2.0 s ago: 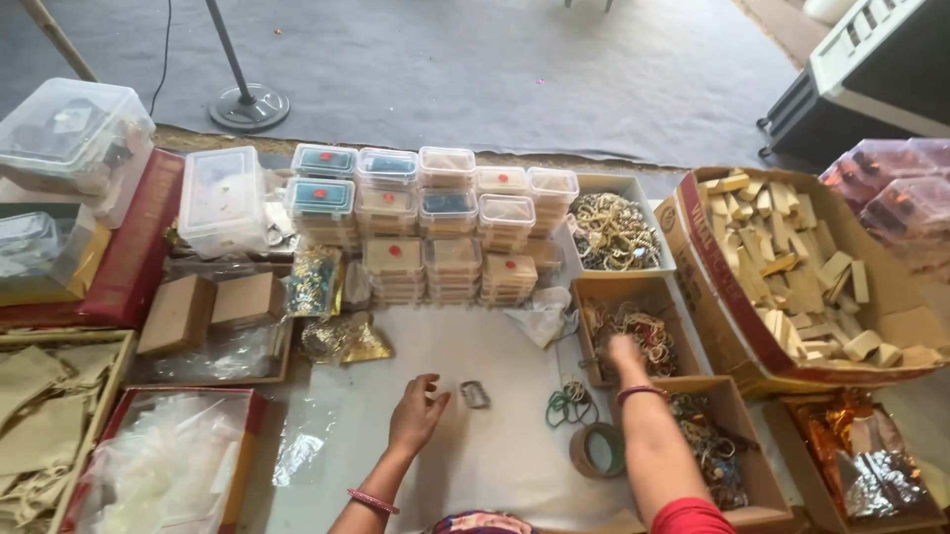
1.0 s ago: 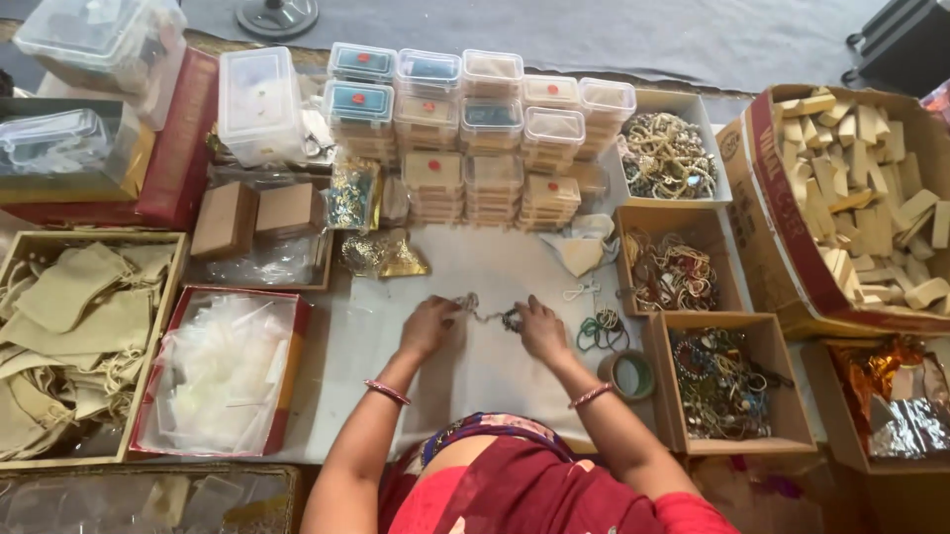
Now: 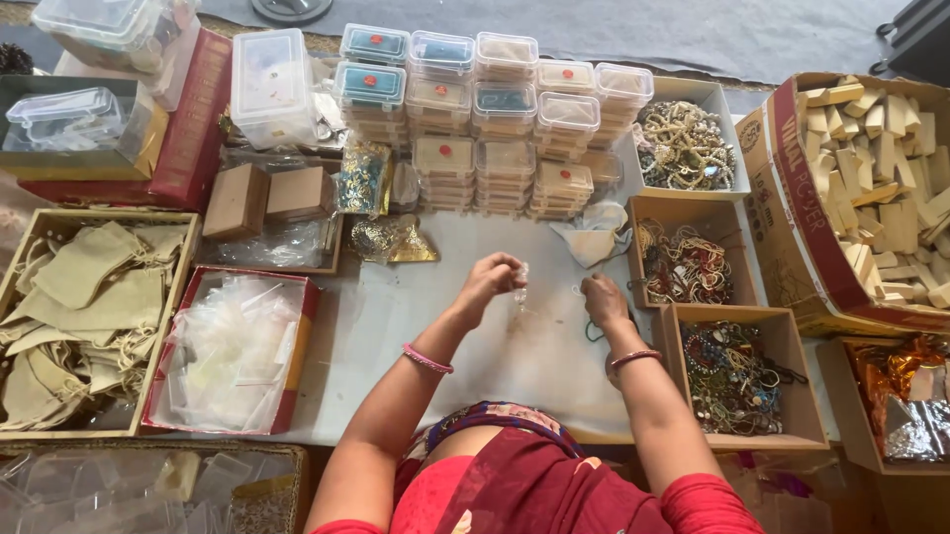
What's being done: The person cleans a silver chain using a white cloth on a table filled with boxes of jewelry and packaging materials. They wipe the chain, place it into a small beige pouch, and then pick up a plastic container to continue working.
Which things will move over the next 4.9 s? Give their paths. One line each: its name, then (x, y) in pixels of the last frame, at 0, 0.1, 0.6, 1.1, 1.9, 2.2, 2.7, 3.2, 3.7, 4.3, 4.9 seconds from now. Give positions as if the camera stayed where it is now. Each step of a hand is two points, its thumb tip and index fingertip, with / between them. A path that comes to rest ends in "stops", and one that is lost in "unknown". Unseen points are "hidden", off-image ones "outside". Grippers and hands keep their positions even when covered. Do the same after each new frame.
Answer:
silver chain: (520, 295) (522, 307) (494, 305) (517, 303) (518, 296) (489, 303) (522, 306) (489, 309) (482, 308) (464, 309) (521, 310)
white cloth: (594, 236) (594, 236) (596, 230) (454, 287) (469, 281) (543, 277) (468, 301) (535, 272) (528, 288) (489, 299) (472, 302)
left hand: (512, 274)/(521, 272) (487, 276)/(493, 265) (447, 313)/(441, 300) (449, 318)/(440, 301) (450, 309)/(443, 297) (448, 309)/(444, 296) (441, 313)/(436, 301) (442, 311)/(437, 298) (438, 309)/(435, 300) (442, 307)/(437, 299) (451, 314)/(448, 307)
right hand: (589, 292)/(582, 283) (601, 285)/(595, 284) (587, 258)/(604, 215) (472, 319)/(458, 294) (471, 335)/(463, 307) (552, 309)/(539, 287) (471, 347)/(457, 311) (536, 294)/(536, 272) (547, 317)/(534, 296) (508, 329)/(487, 312) (486, 335)/(470, 313)

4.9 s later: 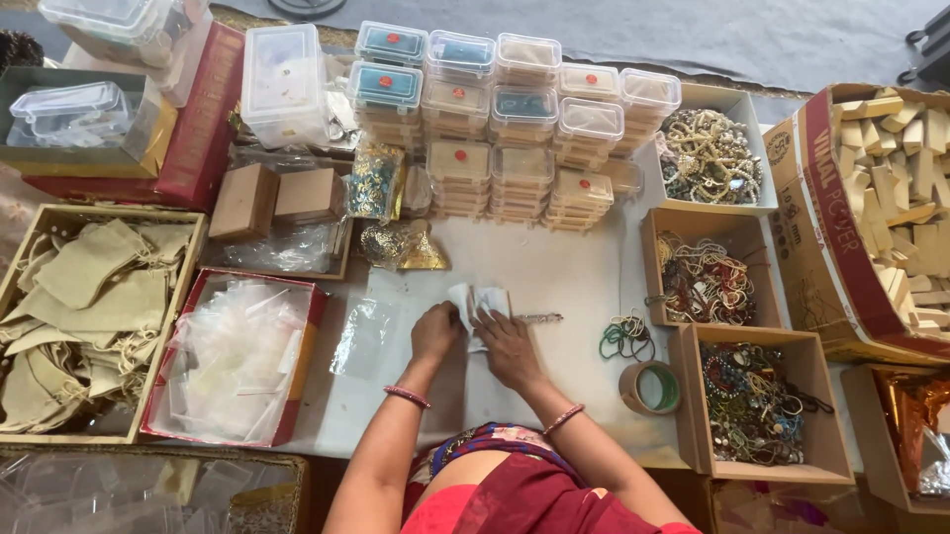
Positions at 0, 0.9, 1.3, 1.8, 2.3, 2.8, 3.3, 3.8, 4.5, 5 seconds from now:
silver chain: (531, 317) (491, 318) (539, 309) (512, 313) (531, 314) (468, 327) (489, 310) (515, 314) (478, 319) (501, 315)
white cloth: (481, 310) (520, 302) (491, 293) (571, 292) (626, 298) (626, 298) (626, 298) (627, 305) (527, 288) (607, 276)
left hand: (459, 320)/(456, 313) (461, 322)/(458, 318) (462, 318)/(459, 311) (467, 322)/(463, 317) (524, 331)/(522, 320) (538, 312)/(533, 310) (428, 285)/(423, 282) (431, 317)/(427, 317) (416, 326)/(414, 323) (438, 321)/(435, 315)
right hand: (495, 343)/(479, 320) (536, 329)/(524, 312) (504, 328)/(490, 309) (581, 316)/(574, 298) (558, 325)/(545, 304) (541, 307)/(543, 292) (548, 327)/(545, 317) (620, 316)/(611, 292) (525, 335)/(517, 304) (559, 306)/(564, 273)

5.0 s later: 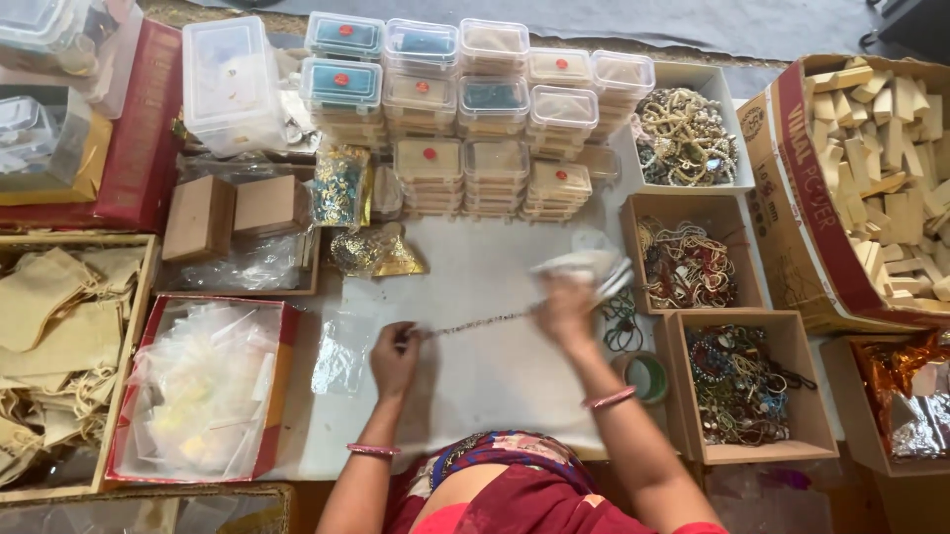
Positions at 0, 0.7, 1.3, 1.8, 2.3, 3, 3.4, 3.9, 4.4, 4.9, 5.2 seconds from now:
silver chain: (481, 322) (477, 345) (472, 338) (479, 333) (478, 338) (534, 320) (484, 328) (523, 322) (474, 332) (495, 329) (503, 326)
white cloth: (585, 273) (553, 282) (580, 268) (587, 276) (587, 278) (487, 297) (539, 284) (456, 308) (534, 274) (545, 281) (599, 282)
left hand: (417, 333)/(413, 327) (381, 317)/(380, 311) (377, 298)/(377, 292) (558, 334)/(558, 331) (544, 342)/(549, 335) (450, 352)/(448, 339) (441, 350)/(447, 337) (442, 350)/(439, 345) stops
right hand: (539, 307)/(541, 273) (569, 361)/(562, 345) (578, 299)/(585, 278) (580, 314)/(575, 288) (578, 315)/(575, 290) (489, 332)/(471, 308) (534, 335)/(537, 296) (464, 374)/(459, 332) (518, 317)/(507, 289) (546, 319)/(547, 295) (562, 310)/(555, 287)

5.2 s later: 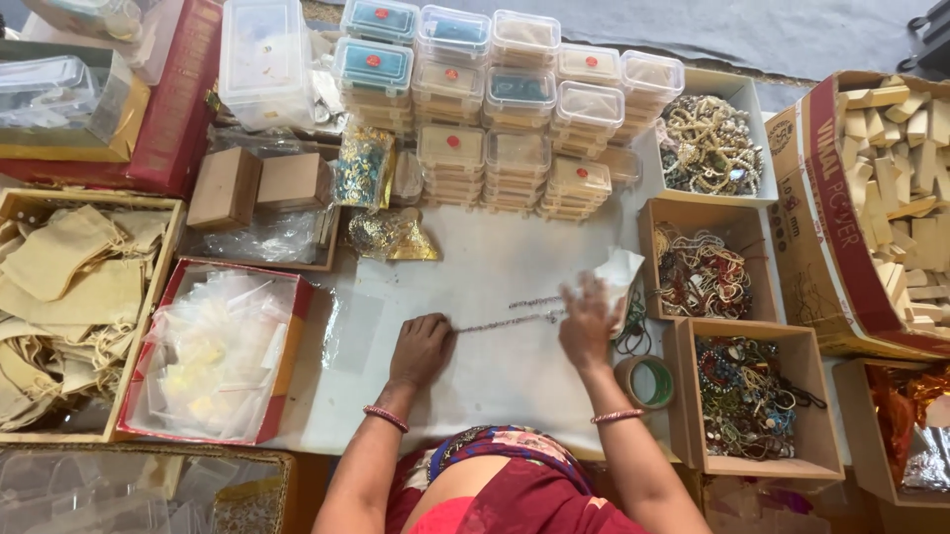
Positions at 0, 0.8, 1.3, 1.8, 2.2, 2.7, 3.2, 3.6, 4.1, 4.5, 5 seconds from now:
silver chain: (517, 317) (490, 320) (497, 320) (526, 338) (527, 332) (549, 336) (508, 329) (541, 328) (489, 322) (482, 325) (523, 321)
white cloth: (616, 282) (604, 298) (604, 298) (604, 298) (604, 298) (503, 295) (598, 303) (501, 303) (538, 285) (522, 308) (458, 316)
left hand: (453, 335)/(447, 328) (469, 327)/(459, 321) (467, 332)/(468, 329) (494, 324)/(498, 313) (476, 317)/(468, 314) (453, 327)/(441, 318) (454, 324)/(444, 322) (448, 325)/(441, 323) stops
right hand: (575, 308)/(570, 284) (509, 313)/(505, 304) (515, 334)/(516, 321) (538, 374)/(548, 364) (572, 352)/(579, 344) (483, 328)/(472, 303) (574, 341)/(573, 317) (482, 356)/(473, 325) (536, 311)/(530, 285) (535, 340)/(521, 318) (481, 347)/(466, 311)

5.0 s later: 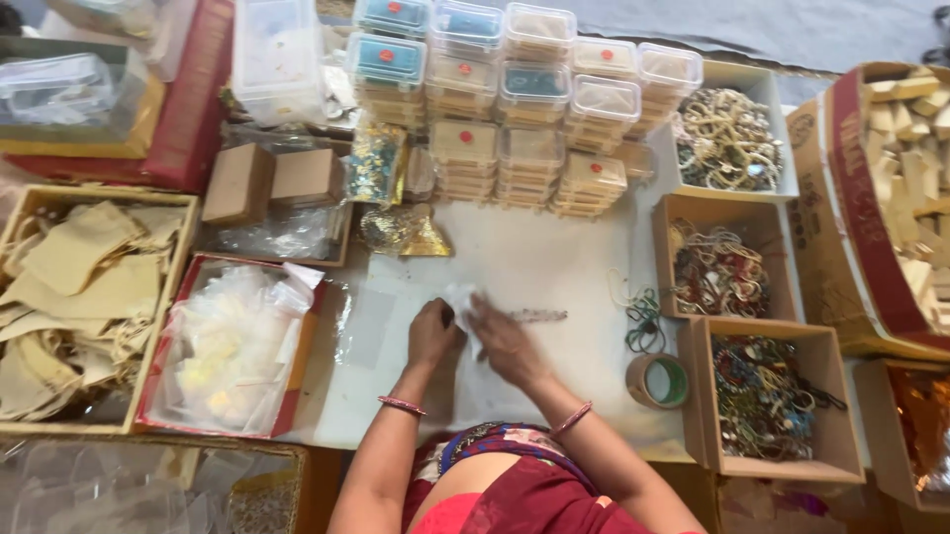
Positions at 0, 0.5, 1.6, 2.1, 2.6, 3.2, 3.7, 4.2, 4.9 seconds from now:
silver chain: (531, 316) (507, 317) (473, 315) (504, 317) (487, 327) (481, 327) (479, 310) (487, 331) (487, 327)
white cloth: (466, 311) (559, 282) (505, 323) (626, 269) stops
left hand: (453, 320)/(446, 315) (451, 316)/(444, 314) (446, 315)/(439, 311) (462, 318)/(453, 314) (471, 338)/(481, 333) (462, 322)/(473, 312) (471, 305)/(484, 293) (475, 323)/(485, 338) (454, 305)/(459, 299)
right hand: (490, 343)/(474, 307) (572, 302)/(561, 289) (522, 342)/(507, 323) (547, 301)/(550, 270) (506, 328)/(504, 317) (493, 345)/(488, 338) (488, 340)/(495, 334) (496, 326)/(503, 323) (501, 339)/(505, 333)

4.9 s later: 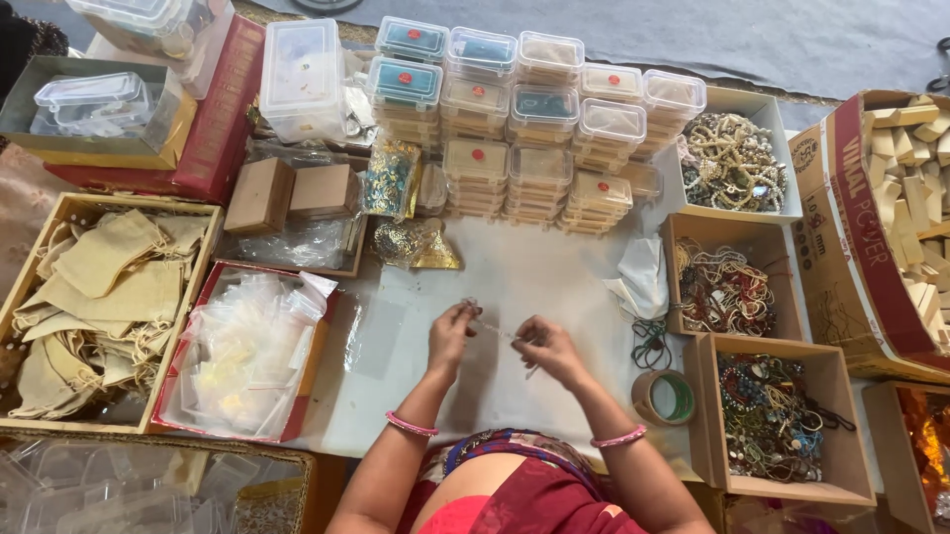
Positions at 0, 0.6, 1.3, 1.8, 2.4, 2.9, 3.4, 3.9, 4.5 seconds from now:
silver chain: (500, 331) (510, 320) (500, 324) (498, 324) (526, 340) (516, 334) (530, 330) (530, 333) (544, 331)
white cloth: (640, 277) (640, 277) (640, 277) (640, 277) (573, 263) (554, 293) (605, 286) (574, 284) (596, 284)
left hand: (469, 308)/(474, 303) (504, 328)/(514, 328) (490, 315)/(496, 325) (470, 335)/(466, 335) (490, 323)/(493, 334) (472, 323)/(465, 345) (509, 330)/(506, 332) (473, 334)/(468, 331) (498, 327)/(502, 321)
right hand: (515, 343)/(518, 337) (531, 316)/(532, 309) (520, 327)/(520, 319) (549, 322)/(563, 299) (563, 294)/(568, 275) (555, 349)/(541, 329) (557, 331)/(561, 308) (580, 324)/(573, 297) (595, 332)/(587, 310)

